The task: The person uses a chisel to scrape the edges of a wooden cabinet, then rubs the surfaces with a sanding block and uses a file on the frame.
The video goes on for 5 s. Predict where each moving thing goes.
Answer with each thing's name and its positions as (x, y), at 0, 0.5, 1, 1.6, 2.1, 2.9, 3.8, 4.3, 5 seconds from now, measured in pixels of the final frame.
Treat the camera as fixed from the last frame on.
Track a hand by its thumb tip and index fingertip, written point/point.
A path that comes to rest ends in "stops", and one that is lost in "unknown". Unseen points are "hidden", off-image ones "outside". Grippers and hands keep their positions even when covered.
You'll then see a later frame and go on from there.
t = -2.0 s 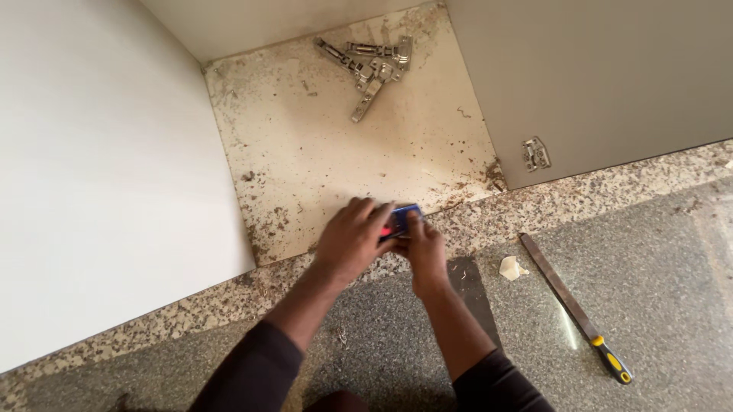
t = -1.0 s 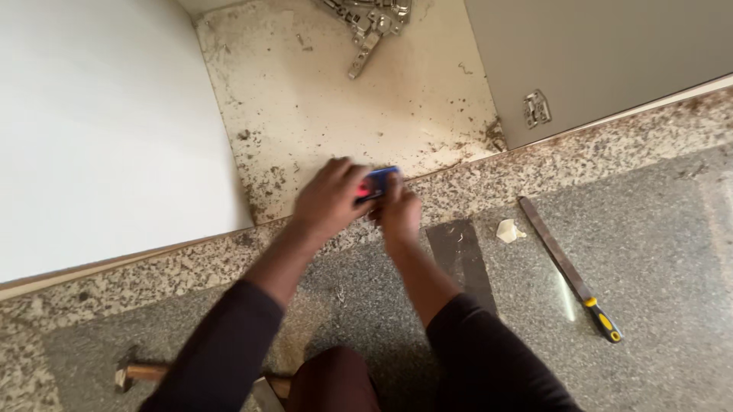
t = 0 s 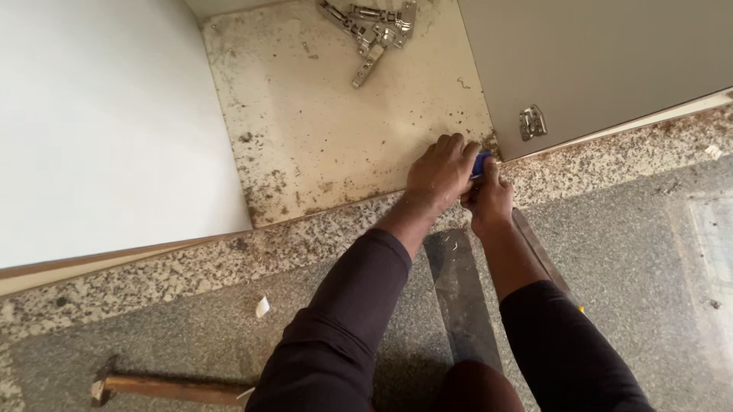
blue and red sanding block: (467, 168) (358, 185) (290, 216) (318, 219) (383, 193) (353, 199) (329, 203) (332, 197) (311, 202)
left hand: (466, 174)/(471, 148) (364, 196)/(360, 166) (307, 232)/(301, 189) (334, 232)/(329, 193) (381, 214)/(379, 179) (361, 219)/(360, 181) (340, 218)/(335, 182) (343, 213)/(339, 176) (326, 216)/(321, 184)
right hand: (494, 162)/(472, 176) (386, 178)/(365, 191) (324, 195)/(310, 214) (355, 198)/(339, 208) (409, 185)/(390, 194) (383, 188)/(370, 204) (362, 188)/(345, 205) (361, 185)/(349, 201) (346, 189)/(332, 206)

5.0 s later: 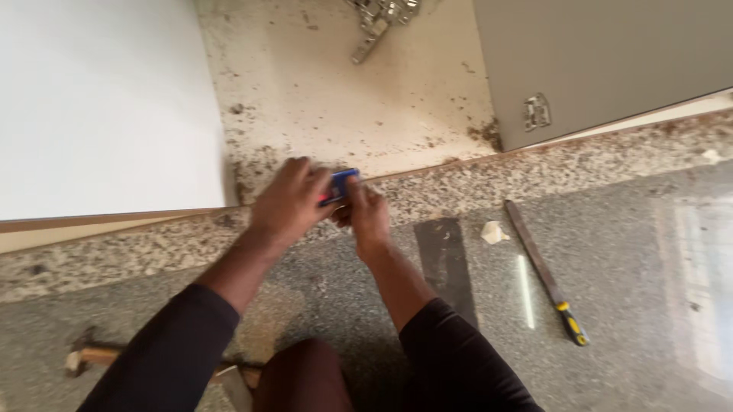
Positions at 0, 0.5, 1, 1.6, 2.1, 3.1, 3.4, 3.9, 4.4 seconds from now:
blue and red sanding block: (331, 189) (310, 196) (312, 203) (333, 203) (376, 186) (455, 164) (335, 196) (448, 167) (483, 163)
left hand: (345, 205)/(343, 172) (323, 214)/(321, 175) (320, 220)/(315, 183) (343, 216)/(337, 179) (370, 203)/(368, 170) (440, 179)/(448, 146) (348, 211)/(344, 178) (447, 183)/(453, 150) (474, 187)/(481, 152)
right hand: (367, 179)/(351, 196) (342, 185)/(328, 200) (340, 191)/(327, 204) (358, 188)/(343, 204) (396, 178)/(377, 187) (468, 162)/(454, 176) (370, 184)/(355, 202) (474, 166)/(453, 175) (505, 162)/(485, 172)

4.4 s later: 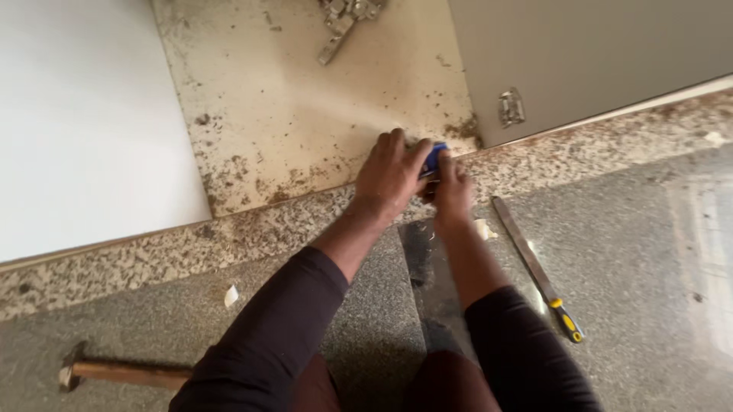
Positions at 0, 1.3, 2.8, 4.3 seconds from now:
blue and red sanding block: (423, 162) (352, 193) (432, 162) (372, 164)
left hand: (416, 187)/(418, 152) (350, 208)/(346, 172) (427, 180)/(434, 149) (366, 177)/(368, 150)
right hand: (443, 159)/(427, 170) (366, 183)/(355, 205) (452, 156)/(430, 172) (393, 157)/(379, 174)

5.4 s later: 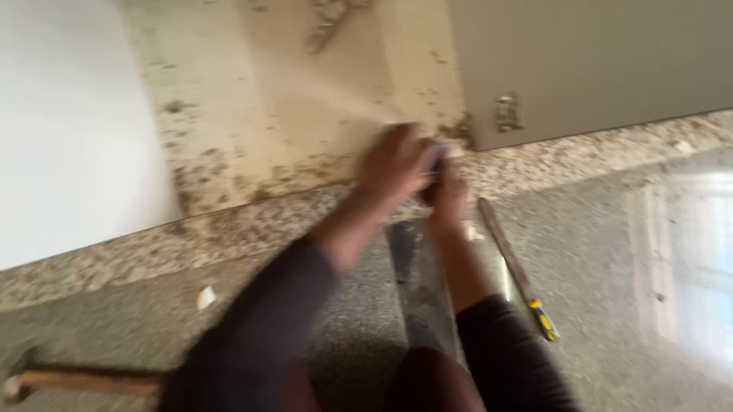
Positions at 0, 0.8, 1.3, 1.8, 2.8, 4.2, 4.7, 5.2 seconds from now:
blue and red sanding block: (426, 162) (400, 175) (409, 176) (453, 165) (371, 208) (241, 212) (227, 221) (234, 220)
left hand: (427, 163)/(425, 145) (395, 193)/(398, 155) (401, 192)/(402, 160) (436, 161)/(443, 140) (336, 211)/(340, 226) (253, 219)/(269, 227) (237, 219)/(264, 238) (235, 219)/(260, 232)
right hand: (446, 158)/(423, 172) (418, 170)/(402, 187) (426, 170)/(406, 190) (455, 156)/(429, 168) (362, 201)/(364, 180) (254, 235)/(235, 208) (252, 239)/(232, 211) (259, 239)/(241, 209)

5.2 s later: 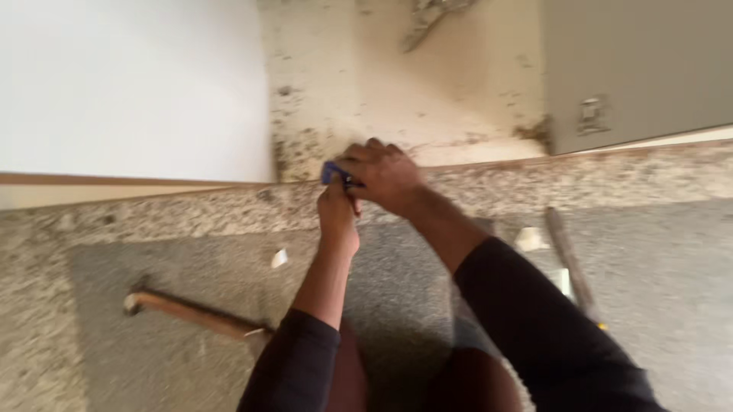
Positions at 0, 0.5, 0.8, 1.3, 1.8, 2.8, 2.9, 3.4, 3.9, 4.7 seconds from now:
blue and red sanding block: (347, 175) (315, 181) (466, 161) (431, 164) (402, 166) (383, 182) (384, 177) (378, 175) (418, 165) (349, 178)
left hand: (347, 176)/(366, 192) (318, 179)/(335, 186) (451, 169)/(463, 179) (423, 164)/(444, 172) (392, 165)/(414, 179) (372, 177)/(396, 195) (370, 180)/(393, 197) (370, 178)/(391, 191) (401, 169)/(424, 178) (341, 181)/(366, 183)
right hand: (365, 196)/(356, 166) (330, 196)/(313, 170) (448, 181)/(440, 146) (431, 190)/(415, 149) (410, 184)/(392, 152) (396, 203)/(378, 172) (391, 202)/(376, 168) (390, 199)/(370, 168) (407, 189)/(391, 151) (356, 199)/(345, 169)

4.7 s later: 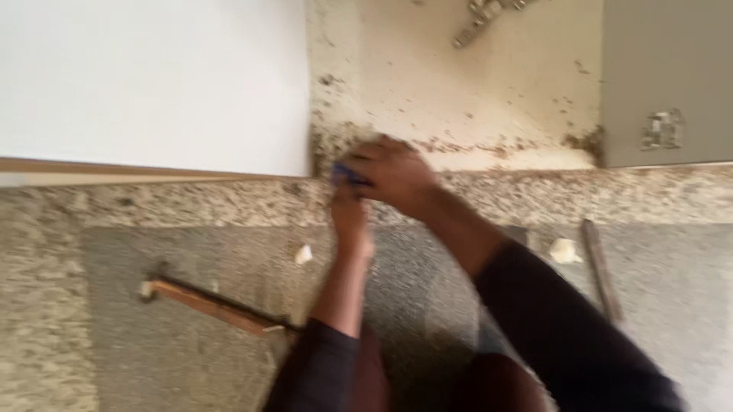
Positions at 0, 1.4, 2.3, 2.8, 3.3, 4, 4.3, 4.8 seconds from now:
blue and red sanding block: (359, 175) (440, 167) (462, 173) (433, 164) (387, 165) (458, 168) (346, 174) (355, 178)
left hand: (349, 178)/(375, 181) (423, 174)/(436, 186) (442, 175)/(459, 187) (433, 170)/(446, 171) (379, 176)/(399, 185) (449, 176)/(461, 186) (366, 181)/(378, 184) (378, 181)/(384, 184)
right hand: (365, 198)/(355, 167) (412, 193)/(404, 160) (449, 193)/(443, 160) (429, 182)/(418, 153) (394, 187)/(384, 156) (443, 187)/(437, 157) (371, 195)/(358, 162) (367, 194)/(357, 162)

